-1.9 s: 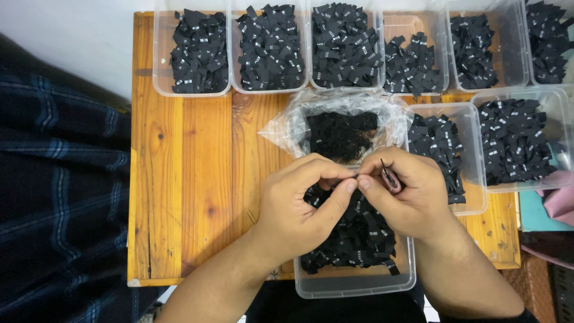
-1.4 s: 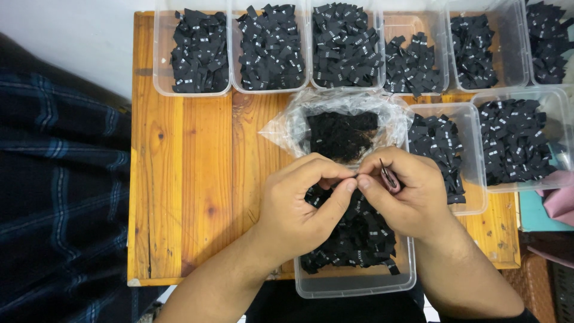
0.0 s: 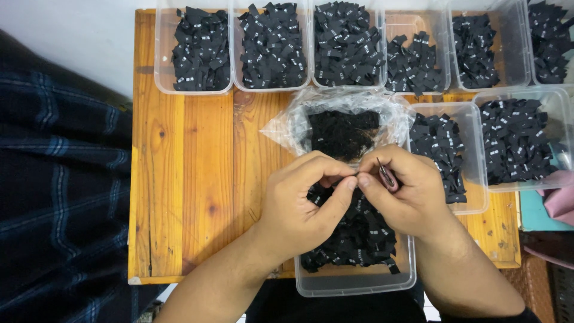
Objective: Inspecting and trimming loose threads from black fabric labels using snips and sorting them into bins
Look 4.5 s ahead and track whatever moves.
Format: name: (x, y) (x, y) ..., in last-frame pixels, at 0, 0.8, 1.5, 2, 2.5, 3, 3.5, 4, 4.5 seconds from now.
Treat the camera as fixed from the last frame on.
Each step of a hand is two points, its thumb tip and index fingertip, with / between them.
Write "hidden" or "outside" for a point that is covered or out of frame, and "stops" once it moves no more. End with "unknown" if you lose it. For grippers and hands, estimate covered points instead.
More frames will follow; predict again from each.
pink-handled thread snips: (387, 176) (386, 177) (385, 177) (384, 176) (387, 177) (393, 177) (396, 178) (402, 178) (408, 175)
right hand: (360, 172)/(360, 173) (358, 172)/(360, 174) (358, 171)/(359, 174) (356, 171)/(357, 173) (359, 173)/(361, 174) (360, 175)/(363, 172) (364, 175)/(366, 174) (368, 172)/(371, 173) (374, 167)/(380, 167)

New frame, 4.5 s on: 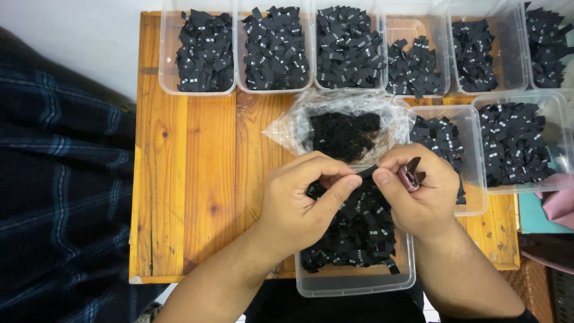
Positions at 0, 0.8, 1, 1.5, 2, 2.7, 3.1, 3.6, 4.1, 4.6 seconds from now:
pink-handled thread snips: (409, 176) (399, 176) (399, 176) (396, 176) (400, 177) (401, 177) (410, 173) (402, 175) (409, 175) (376, 163)
small black fabric label: (367, 171) (363, 170) (363, 170) (367, 170) (369, 171) (364, 174) (360, 171) (361, 172) (361, 170) (344, 157)
left hand: (357, 175)/(356, 175) (359, 178)/(356, 180) (359, 177)/(357, 180) (357, 176)/(358, 179) (359, 178)/(358, 183) (360, 180)/(359, 178) (354, 176)/(354, 176) (355, 175)/(354, 175) (355, 172)/(355, 174) (333, 160)/(342, 149)
right hand: (376, 167)/(382, 168) (368, 174)/(374, 175) (366, 175)/(372, 174) (364, 173)/(367, 170) (369, 173)/(375, 177) (369, 173)/(374, 175) (381, 163)/(380, 159) (368, 176)/(370, 166) (372, 167)/(372, 165) (377, 163)/(351, 153)

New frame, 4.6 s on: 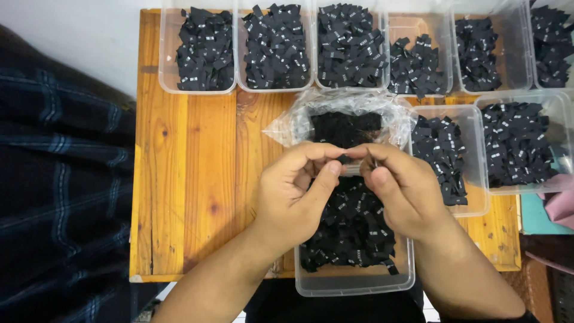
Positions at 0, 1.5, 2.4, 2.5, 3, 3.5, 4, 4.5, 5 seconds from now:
pink-handled thread snips: (376, 165) (364, 174) stops
right hand: (377, 165)/(350, 154) (352, 174)/(341, 165) (356, 173)/(343, 166) stops

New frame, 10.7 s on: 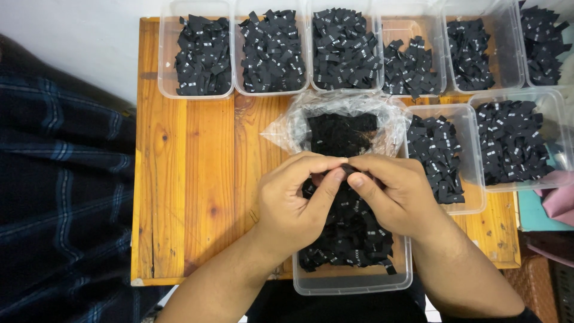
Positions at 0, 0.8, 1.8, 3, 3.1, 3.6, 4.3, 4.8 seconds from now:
pink-handled thread snips: (362, 173) (362, 173) (362, 173) (389, 176) (390, 175) (389, 174) (390, 174) (392, 168)
left hand: (343, 166)/(348, 162) (340, 167)/(347, 161) (341, 169)/(348, 163) (348, 170)/(361, 162) (348, 171)/(357, 160) (350, 175)/(355, 163) (351, 174)/(357, 162) (347, 174)/(352, 162)
right hand: (351, 170)/(338, 168) (350, 170)/(339, 170) (352, 172)/(340, 172) (355, 169)/(356, 170) (359, 167)/(360, 169) (356, 168)/(358, 170) (360, 169)/(363, 169) (361, 163)/(363, 169)

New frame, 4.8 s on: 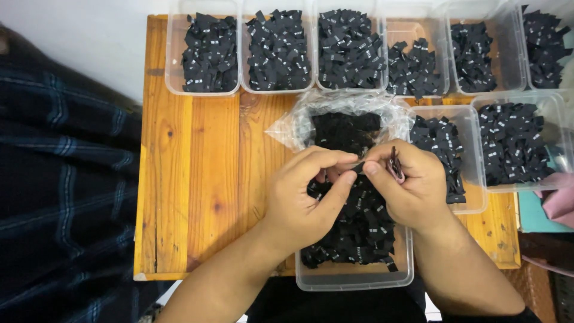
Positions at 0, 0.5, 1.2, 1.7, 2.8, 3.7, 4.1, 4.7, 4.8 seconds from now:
pink-handled thread snips: (396, 166) (396, 161) (393, 162) (387, 164) (391, 168) (391, 166) (393, 166) (380, 169) (381, 171)
left hand: (352, 170)/(357, 157) (344, 166)/(353, 154) (343, 170)/(355, 156) (359, 175)/(366, 166) (351, 171)/(352, 171) (353, 168)/(354, 162) (355, 168)/(359, 156) (348, 164)/(350, 154) (348, 163)/(349, 154)
right hand: (365, 161)/(367, 166) (371, 156)/(369, 161) (367, 158)/(365, 162) (361, 160)/(359, 165) (357, 169)/(360, 165) (359, 163)/(362, 162) (361, 163)/(363, 162) (364, 170)/(355, 169) (359, 171)/(355, 167)

